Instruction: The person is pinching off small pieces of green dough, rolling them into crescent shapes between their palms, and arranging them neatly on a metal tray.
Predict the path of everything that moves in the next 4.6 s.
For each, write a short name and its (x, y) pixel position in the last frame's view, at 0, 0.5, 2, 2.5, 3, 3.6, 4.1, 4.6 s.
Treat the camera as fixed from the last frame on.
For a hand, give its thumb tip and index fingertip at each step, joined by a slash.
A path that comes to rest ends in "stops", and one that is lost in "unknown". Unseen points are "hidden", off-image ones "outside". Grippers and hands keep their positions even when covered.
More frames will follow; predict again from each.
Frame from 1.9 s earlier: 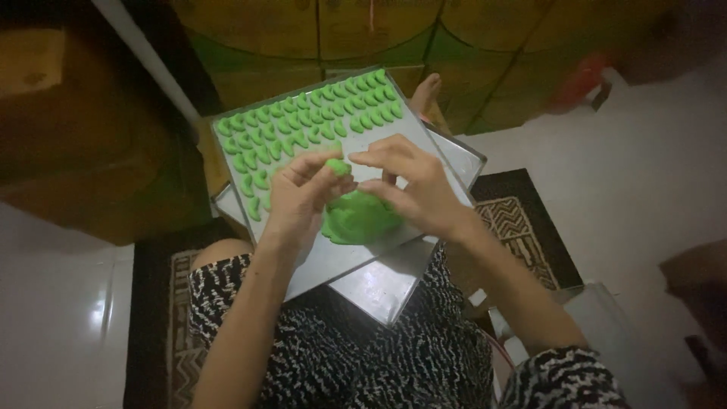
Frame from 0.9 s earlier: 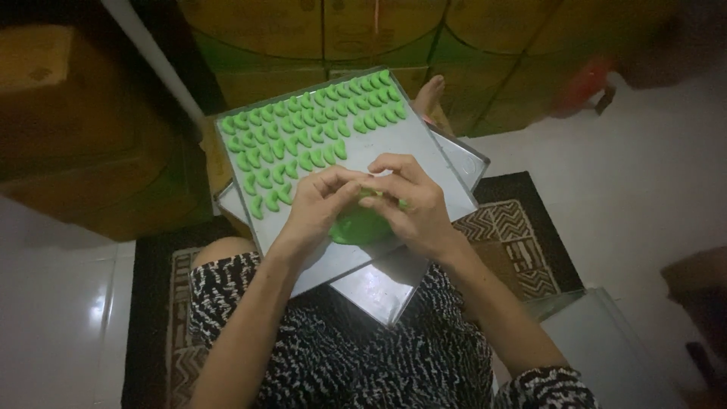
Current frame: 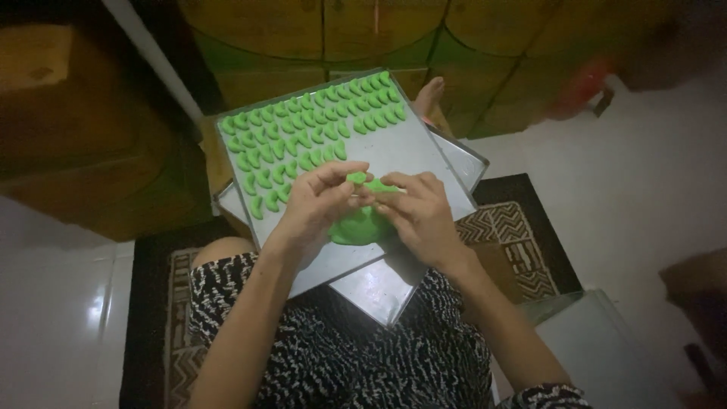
small green dough piece: (358, 178) hidden hidden (325, 209) hidden hidden hidden (311, 215)
left hand: (353, 183)/(362, 166) (366, 194)/(368, 200) (265, 154)/(335, 130) (269, 156)/(341, 133) (262, 154)/(337, 129) (264, 156)/(339, 132) stops
right hand: (376, 206)/(372, 198) (360, 205)/(359, 186) (317, 279)/(307, 225) (333, 251)/(322, 196) (326, 259)/(317, 203) (328, 266)/(321, 199) (322, 276)/(310, 212) (321, 290)/(307, 222)

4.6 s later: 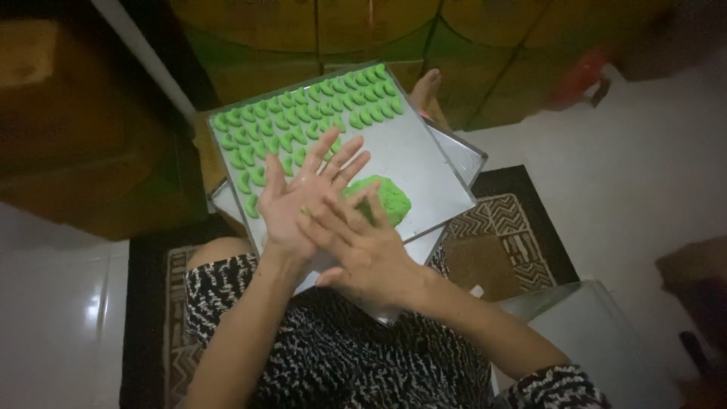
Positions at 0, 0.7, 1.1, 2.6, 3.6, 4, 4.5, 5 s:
small green dough piece: (306, 211) (322, 200) (357, 177) (352, 145) stops
small green dough piece: hidden hidden hidden hidden hidden hidden (383, 180) (368, 184)
left hand: (261, 152)/(334, 129) (260, 154)/(335, 126) (337, 169)/(356, 162) (253, 151)/(284, 137) (329, 161)/(343, 151) (336, 165)/(350, 155) (349, 174)/(355, 162) (367, 185)/(368, 169)
right hand: (317, 288)/(302, 219) (326, 223)/(333, 190) (366, 183)/(366, 170) (352, 141)/(349, 131) (377, 205)/(372, 197) (373, 205)/(367, 193) (388, 185)/(379, 169) (368, 199)/(365, 176)

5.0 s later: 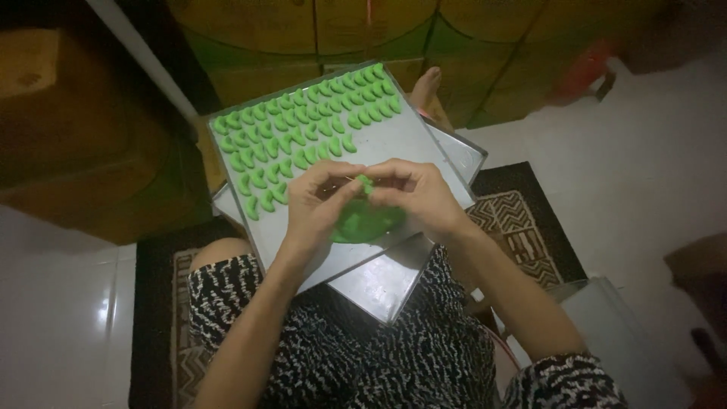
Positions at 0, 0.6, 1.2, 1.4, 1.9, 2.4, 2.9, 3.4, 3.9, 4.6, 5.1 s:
small green dough piece: (363, 184) (358, 177) (358, 183) (358, 180) (337, 191) (317, 202) (298, 213) (307, 206) (316, 200) (356, 171) (380, 129)
left hand: (362, 185)/(363, 168) (358, 182)/(354, 160) (349, 177)/(362, 180) (353, 180)/(364, 180) (269, 147)/(333, 125) (256, 157)/(331, 128) (243, 154)/(312, 120) (254, 154)/(326, 126) (255, 151)/(326, 124) (353, 178)/(360, 174) (336, 173)/(340, 153)
right hand: (364, 198)/(361, 176) (360, 188)/(359, 168) (360, 189)/(357, 167) (356, 188)/(356, 170) (313, 253)/(307, 210) (314, 249)/(307, 190) (312, 294)/(296, 223) (319, 268)/(306, 198) (328, 216)/(327, 177) (364, 170)/(361, 160) (385, 125)/(383, 121)

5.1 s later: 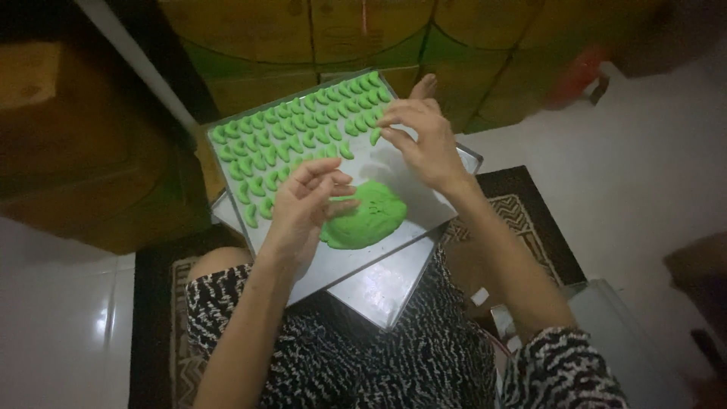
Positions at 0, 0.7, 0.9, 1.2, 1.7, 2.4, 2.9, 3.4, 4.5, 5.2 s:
small green dough piece: (375, 136) (360, 148) stops
small green dough piece: hidden hidden hidden hidden hidden (375, 192) (361, 193) (361, 191) (351, 190) (354, 187)
left hand: (334, 180)/(338, 160) (308, 172)/(317, 158) (309, 171)/(317, 157) (314, 171)/(321, 158) (348, 187)/(351, 173) (348, 192)/(355, 181) (361, 200)/(356, 186) (363, 196)/(367, 186) (349, 191)/(355, 180) (353, 193)/(354, 176)
right hand: (381, 133)/(379, 128) (360, 142)/(357, 136) (362, 154)/(364, 139) (368, 157)/(362, 139) (364, 218)/(359, 205) (382, 201)/(373, 190) (360, 204)/(357, 190) (360, 196)/(360, 187) (382, 204)/(380, 197) (379, 194)/(383, 197)

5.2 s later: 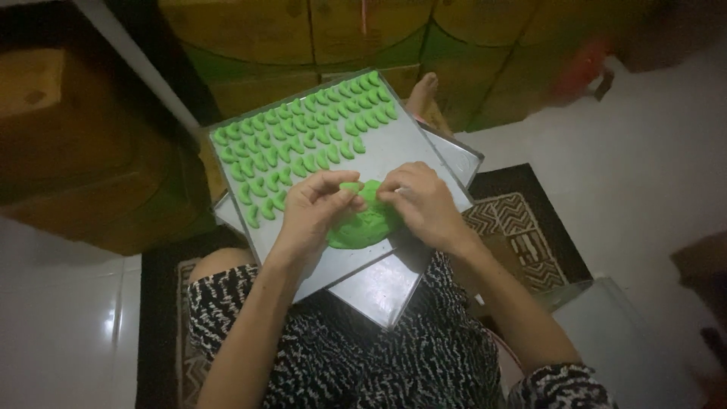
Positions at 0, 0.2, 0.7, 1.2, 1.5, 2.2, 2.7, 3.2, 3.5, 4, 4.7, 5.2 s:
small green dough piece: (352, 187) (355, 186) (357, 192) hidden hidden hidden hidden hidden hidden (311, 213) (349, 188) (355, 186)
left hand: (351, 194)/(352, 176) (353, 191)/(356, 174) (352, 190)/(361, 177) (257, 161)/(324, 137) (244, 162)/(318, 132) (234, 165)/(307, 131) (254, 169)/(326, 140) (243, 164)/(310, 133) (243, 166)/(310, 134) (249, 166)/(320, 134) (342, 184)/(350, 170) (343, 186)/(354, 186)
right hand: (378, 194)/(381, 197) (365, 197)/(364, 190) (351, 207)/(350, 180) (313, 283)/(302, 222) (316, 281)/(298, 211) (318, 298)/(299, 226) (316, 276)/(302, 211) (315, 298)/(296, 227) (319, 300)/(299, 229) (327, 250)/(311, 187) (352, 192)/(348, 177) (348, 203)/(349, 171)

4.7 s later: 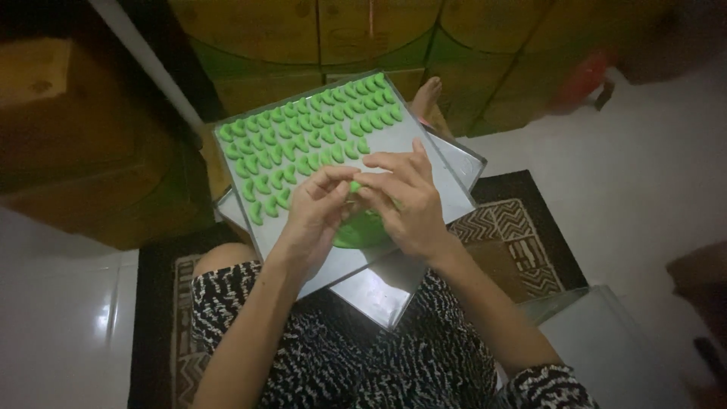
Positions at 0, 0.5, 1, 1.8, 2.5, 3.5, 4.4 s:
small green dough piece: (356, 186) (361, 184) (362, 187) (319, 223) hidden (310, 218) (357, 181)
left hand: (349, 182)/(357, 169) (349, 184)/(360, 184) (353, 179)/(356, 197) (268, 163)/(336, 139) (264, 162)/(331, 139) (270, 166)/(337, 144) (344, 185)/(349, 174)
right hand: (358, 190)/(354, 176) (353, 201)/(356, 169) (348, 206)/(355, 170) (335, 258)/(318, 214) (323, 286)/(305, 230) (319, 273)/(307, 206) (360, 189)/(358, 170)

